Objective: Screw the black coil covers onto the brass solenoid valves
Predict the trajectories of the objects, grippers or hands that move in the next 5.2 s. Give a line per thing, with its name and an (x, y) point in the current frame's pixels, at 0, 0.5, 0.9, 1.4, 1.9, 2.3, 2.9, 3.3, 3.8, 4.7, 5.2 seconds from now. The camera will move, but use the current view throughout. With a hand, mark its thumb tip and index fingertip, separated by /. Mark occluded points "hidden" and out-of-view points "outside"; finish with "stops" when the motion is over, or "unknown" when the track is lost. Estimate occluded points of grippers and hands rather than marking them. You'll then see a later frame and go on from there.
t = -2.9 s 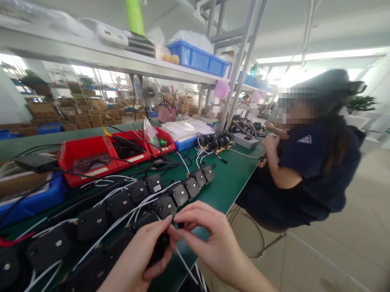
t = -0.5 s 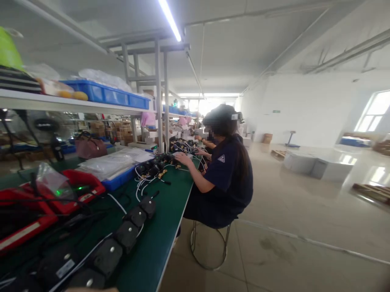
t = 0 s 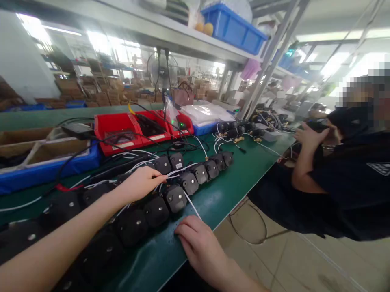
small round black cap: hidden (178, 236) (169, 198) (169, 197) (170, 196) (172, 198) (171, 197) (175, 198) (174, 201) (159, 212) (172, 237)
left hand: (169, 177)/(166, 185) (173, 182)/(167, 192) (171, 185)/(164, 196) (171, 184)/(165, 196) (174, 184)/(167, 196) stops
right hand: (183, 235)/(173, 239) (182, 238)/(177, 242) (170, 202)/(166, 199) (171, 202)/(170, 202) (167, 202)/(173, 204) (172, 205)/(173, 204) (168, 201)/(178, 206) (166, 205)/(183, 207) (175, 203)/(171, 202) (159, 218)/(152, 210) (173, 237)/(167, 237)

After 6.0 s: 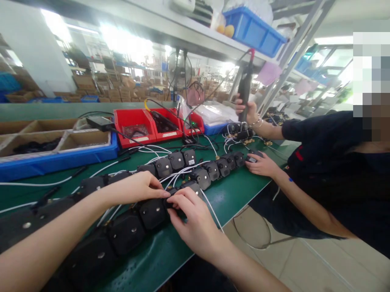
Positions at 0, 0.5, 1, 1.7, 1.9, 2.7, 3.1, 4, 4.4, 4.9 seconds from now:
small round black cap: (169, 204) (169, 203) (169, 204) (168, 204) (168, 202) (171, 204) (171, 206) (175, 208) stops
left hand: (171, 195)/(162, 200) (173, 195)/(162, 200) (173, 195)/(160, 202) (173, 195)/(159, 203) (174, 195)/(159, 204) (175, 196)/(157, 203) (176, 197)/(159, 204) (175, 197)/(160, 206) (178, 200)/(160, 205) (178, 200)/(162, 205)
right hand: (172, 208)/(165, 205) (170, 207)/(167, 205) (171, 208)/(169, 205) (167, 204)/(172, 207) (165, 203)/(174, 208) (168, 208)/(176, 208) (175, 210)/(173, 210) (178, 212)/(176, 208) stops

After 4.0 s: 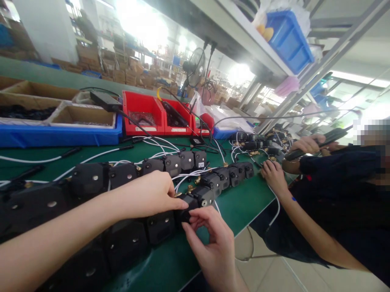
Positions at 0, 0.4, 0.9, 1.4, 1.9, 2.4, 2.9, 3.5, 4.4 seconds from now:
small round black cap: (185, 217) (185, 218) (185, 219) (185, 219) (189, 219) (172, 287) (217, 283) (186, 285) (149, 222)
left hand: (187, 204)/(167, 210) (190, 207)/(167, 210) (190, 207)/(168, 209) (189, 208)/(167, 212) (191, 180)/(171, 205) (186, 213)/(186, 262) (215, 278)/outside (188, 274)/outside (161, 201)/(142, 215)
right hand: (188, 221)/(188, 218) (189, 221)/(187, 217) (187, 223)/(187, 219) (188, 224)/(186, 220) (193, 223)/(192, 216) outside/(168, 272) outside/(214, 273) outside/(189, 286) (148, 229)/(151, 234)

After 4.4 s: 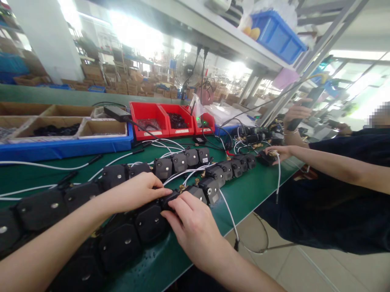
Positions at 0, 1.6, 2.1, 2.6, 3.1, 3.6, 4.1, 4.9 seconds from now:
right hand: (165, 211)/(169, 215) (172, 287)/(169, 258) (186, 263)/(179, 258) (168, 211)/(164, 210) (168, 215)/(163, 206) (169, 213)/(164, 204) (167, 210)/(168, 208) (169, 211)/(168, 210)

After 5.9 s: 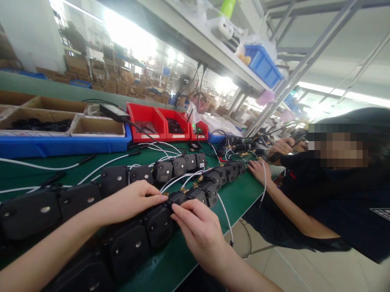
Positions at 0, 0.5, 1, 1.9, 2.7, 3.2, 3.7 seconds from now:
small round black cap: (172, 209) (175, 210) (173, 210) hidden hidden hidden (180, 210)
right hand: (176, 215)/(170, 208) (178, 215)/(179, 218) (172, 214)/(179, 218) (171, 220)/(168, 199) (186, 236)/(176, 244) (190, 264)/(175, 258) (182, 215)/(178, 210)

